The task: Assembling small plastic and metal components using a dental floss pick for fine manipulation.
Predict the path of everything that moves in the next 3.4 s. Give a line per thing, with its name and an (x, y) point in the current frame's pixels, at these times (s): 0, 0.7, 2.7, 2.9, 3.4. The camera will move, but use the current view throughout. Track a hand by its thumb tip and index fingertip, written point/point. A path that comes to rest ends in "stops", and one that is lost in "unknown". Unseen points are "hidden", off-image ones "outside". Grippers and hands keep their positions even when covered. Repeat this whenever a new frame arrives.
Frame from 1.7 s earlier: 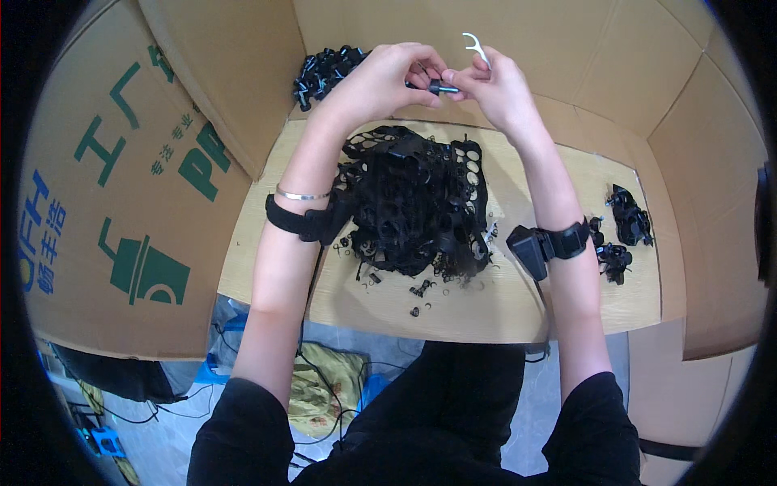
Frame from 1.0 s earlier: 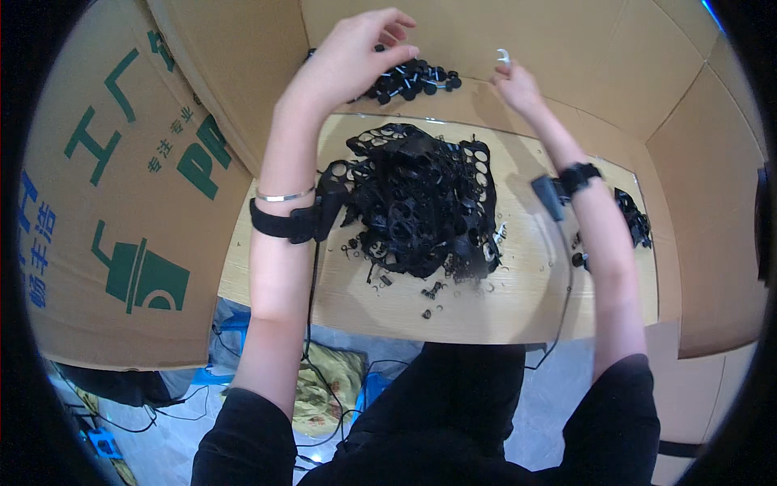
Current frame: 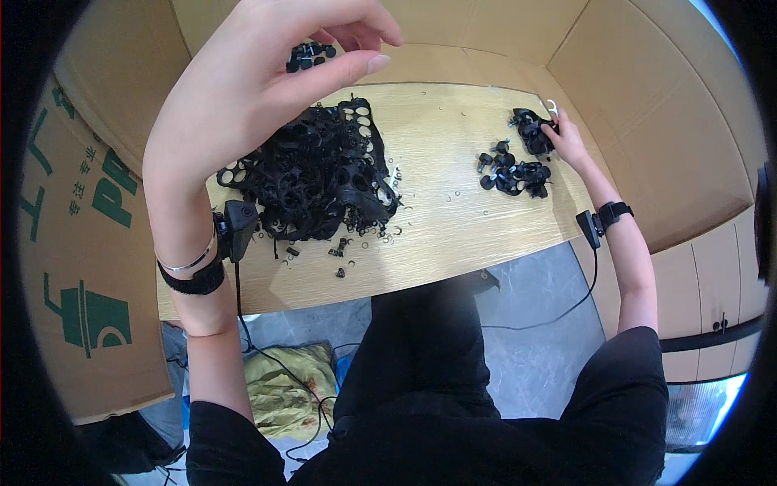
white dental floss pick: (554, 112) (494, 9) outside outside outside
perforated black rubber sheet with screws: (533, 131) (437, 70) hidden hidden hidden
black rubber foot with metal screw: hidden hidden (400, 44) (371, 21) outside
left hand: (383, 60)/(389, 40) (428, 90)/(425, 62) (401, 15)/(360, 20) outside outside/(322, 1)
right hand: (543, 125)/(552, 117) (488, 37)/(467, 25) outside outside outside

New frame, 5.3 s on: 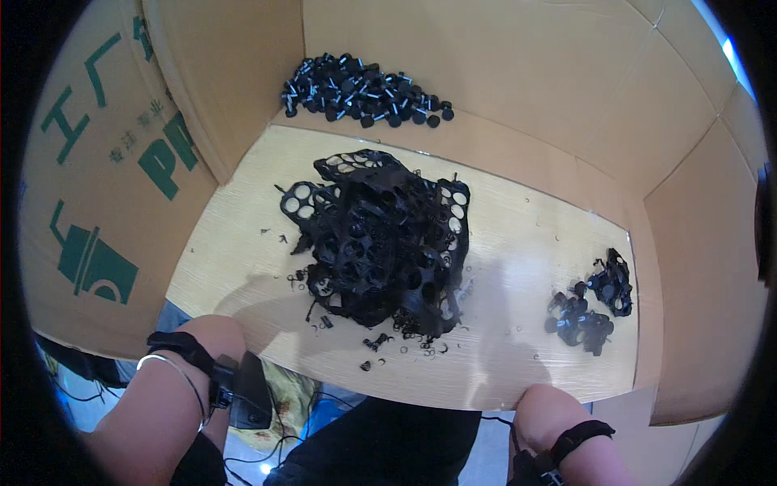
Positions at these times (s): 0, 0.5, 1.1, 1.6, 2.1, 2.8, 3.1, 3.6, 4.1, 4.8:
left hand: outside (725, 318)/(714, 187) unknown

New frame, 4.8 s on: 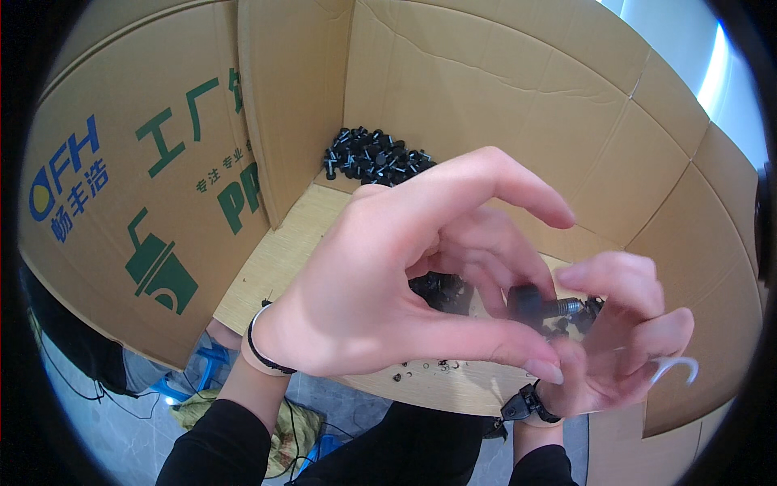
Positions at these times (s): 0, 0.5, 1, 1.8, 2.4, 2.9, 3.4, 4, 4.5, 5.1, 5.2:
white dental floss pick: (662, 366) (638, 329) (668, 258) (623, 261) (631, 285) (616, 302) (600, 309) (606, 272) (617, 214) (703, 258) (707, 260)
black rubber foot with metal screw: (539, 307) (531, 277) (510, 204) (517, 229) (504, 269) (509, 291) (511, 267) (498, 243) (555, 234) (536, 192) (543, 196)
left hand: (530, 392)/(541, 207) (518, 309)/(530, 249) (499, 228)/(508, 181) (498, 266)/(514, 198) (491, 302)/(525, 232) (500, 329)/(522, 252) (499, 307)/(531, 243) (467, 252)/(505, 226) (525, 262)/(553, 215) (520, 216)/(532, 169) (527, 214)/(535, 182)
right hand: (569, 374)/(618, 337) (547, 278)/(601, 314) (589, 238)/(632, 265) (532, 240)/(581, 256) (615, 288)/(592, 266) (572, 302)/(578, 271) (545, 289)/(551, 262) (510, 258)/(574, 268) (584, 245)/(604, 243) (660, 212)/(672, 256) (673, 213)/(681, 257)

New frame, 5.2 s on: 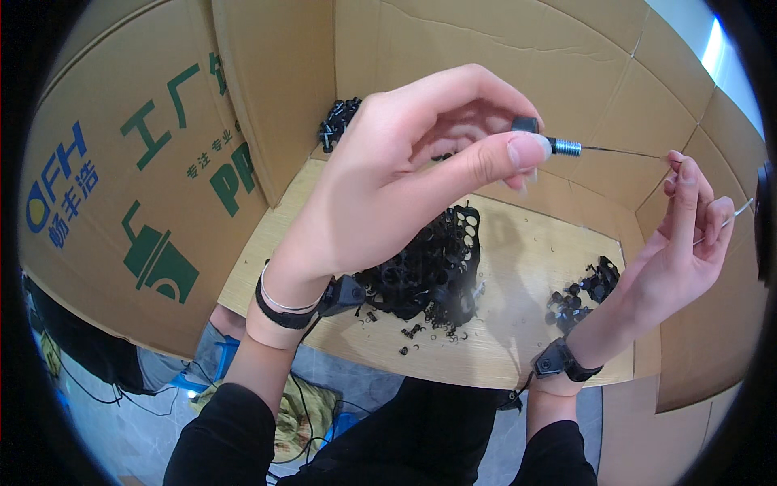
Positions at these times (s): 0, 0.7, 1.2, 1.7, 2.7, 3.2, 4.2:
white dental floss pick: (726, 221) (609, 154) (643, 183) (637, 161) (643, 140) (596, 168) (608, 150)
black rubber foot with metal screw: (540, 141) (523, 157) (531, 182) (519, 126) (531, 158) (502, 129) (523, 137)
thin black rubber strand: (624, 152) (599, 160) (577, 167) (543, 148) (569, 147) (529, 157) (533, 167)
left hand: (523, 161)/(530, 126) (505, 114)/(531, 162) (515, 131)/(523, 218) (522, 159)/(503, 114) (514, 185)/(520, 140) (497, 149)/(492, 114) (511, 149)/(501, 129)
right hand: (687, 166)/(698, 216) (538, 156)/(582, 165) (558, 169)/(614, 204) (566, 156)/(605, 182) (615, 152)/(631, 175) (554, 165)/(562, 173) (561, 158)/(570, 124)

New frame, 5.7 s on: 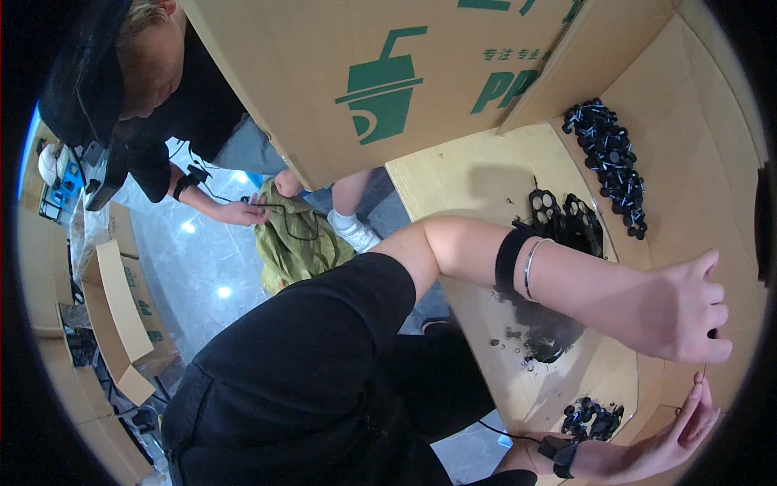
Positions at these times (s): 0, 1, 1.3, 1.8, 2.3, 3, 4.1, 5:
black rubber foot with metal screw: (713, 333) (706, 366) (702, 372) (673, 360) (715, 378) hidden hidden hidden
left hand: (694, 360)/(696, 348) (644, 365)/(654, 345) (451, 348)/(450, 330) (520, 378)/(525, 355) (683, 395)/(686, 370) (688, 386)/(693, 363) (678, 415)/(695, 398) (685, 403)/(694, 382)
right hand: (698, 394)/(701, 389) (703, 380)/(696, 387) (700, 386)/(692, 395) (675, 373)/(682, 371) (701, 395)/(694, 409) (697, 386)/(711, 376) unknown

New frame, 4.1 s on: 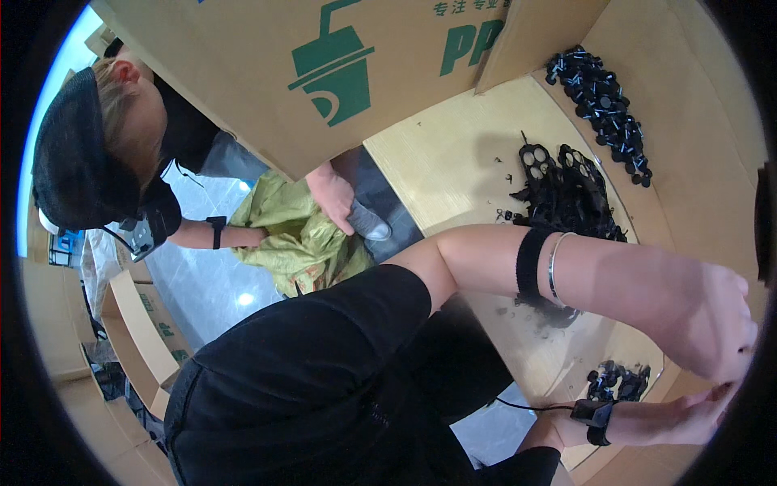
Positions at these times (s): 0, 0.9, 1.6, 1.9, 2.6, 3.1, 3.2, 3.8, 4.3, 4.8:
white dental floss pick: hidden hidden hidden hidden hidden (747, 326) (740, 314) (658, 234) (641, 216) (634, 210)
black rubber foot with metal screw: hidden hidden hidden hidden hidden (746, 214) (746, 215) (617, 153) hidden hidden
left hand: (705, 375)/(721, 354) (711, 360)/(719, 335) (712, 343)/(710, 321) (706, 337)/(702, 316) (718, 348)/(711, 330) (755, 213)/(752, 204) (750, 226)/(749, 212) (611, 163)/(615, 140) (626, 139)/(635, 98) (666, 141)/(670, 116)

